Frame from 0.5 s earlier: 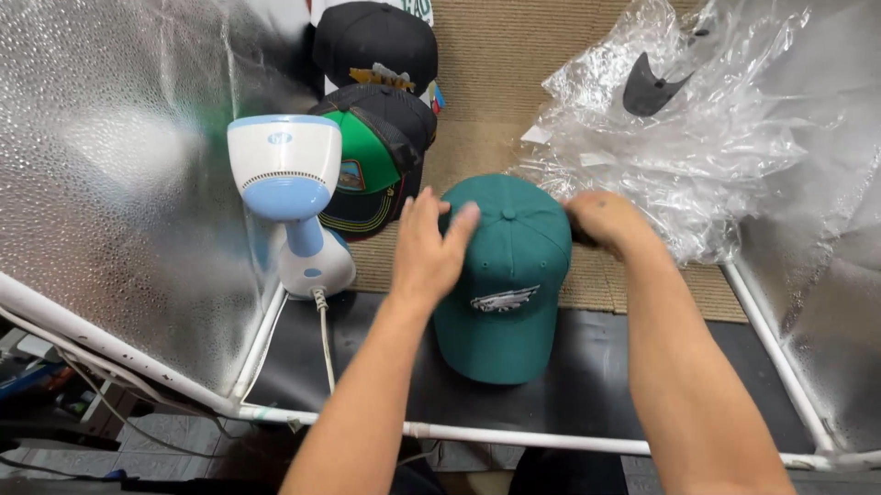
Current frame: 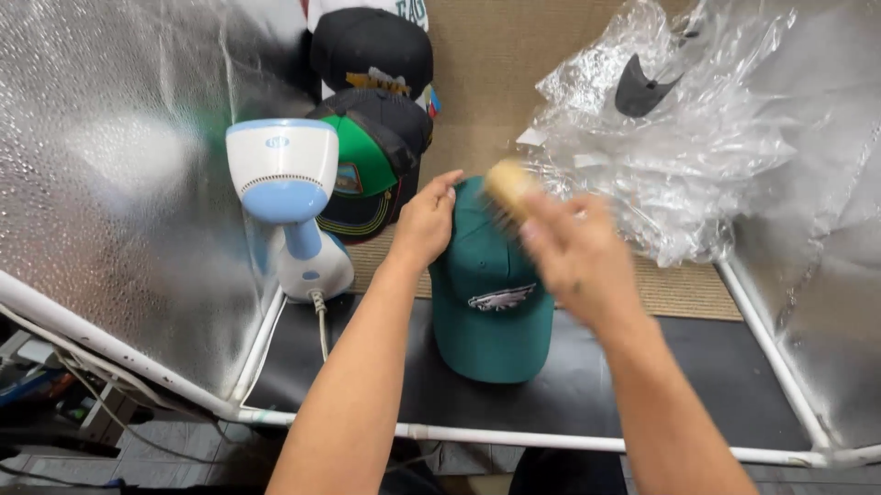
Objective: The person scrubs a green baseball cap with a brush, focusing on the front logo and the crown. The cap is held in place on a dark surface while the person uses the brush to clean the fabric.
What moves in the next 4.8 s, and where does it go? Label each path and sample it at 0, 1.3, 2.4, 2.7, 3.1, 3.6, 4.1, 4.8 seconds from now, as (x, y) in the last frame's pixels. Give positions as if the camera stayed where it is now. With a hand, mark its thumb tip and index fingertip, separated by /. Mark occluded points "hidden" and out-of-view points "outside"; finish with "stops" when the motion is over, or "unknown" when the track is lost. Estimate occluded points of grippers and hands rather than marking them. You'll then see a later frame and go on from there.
wooden bristle brush: (511, 190) (417, 298) (497, 330) (564, 200) (580, 202) (514, 323) (551, 222) (624, 273)
left hand: (447, 190)/(460, 174) (468, 189)/(469, 177) (468, 187)/(466, 177) (468, 187)/(467, 176) (468, 189)/(468, 178) (465, 189)/(466, 178) (463, 190)/(465, 179) (446, 181)/(452, 190)
right hand: (573, 192)/(587, 173) (429, 326)/(426, 321) (528, 348)/(514, 340) (564, 244)/(568, 223) (585, 226)/(590, 208) (544, 345)/(530, 331) (566, 239)/(575, 217) (650, 273)/(633, 277)

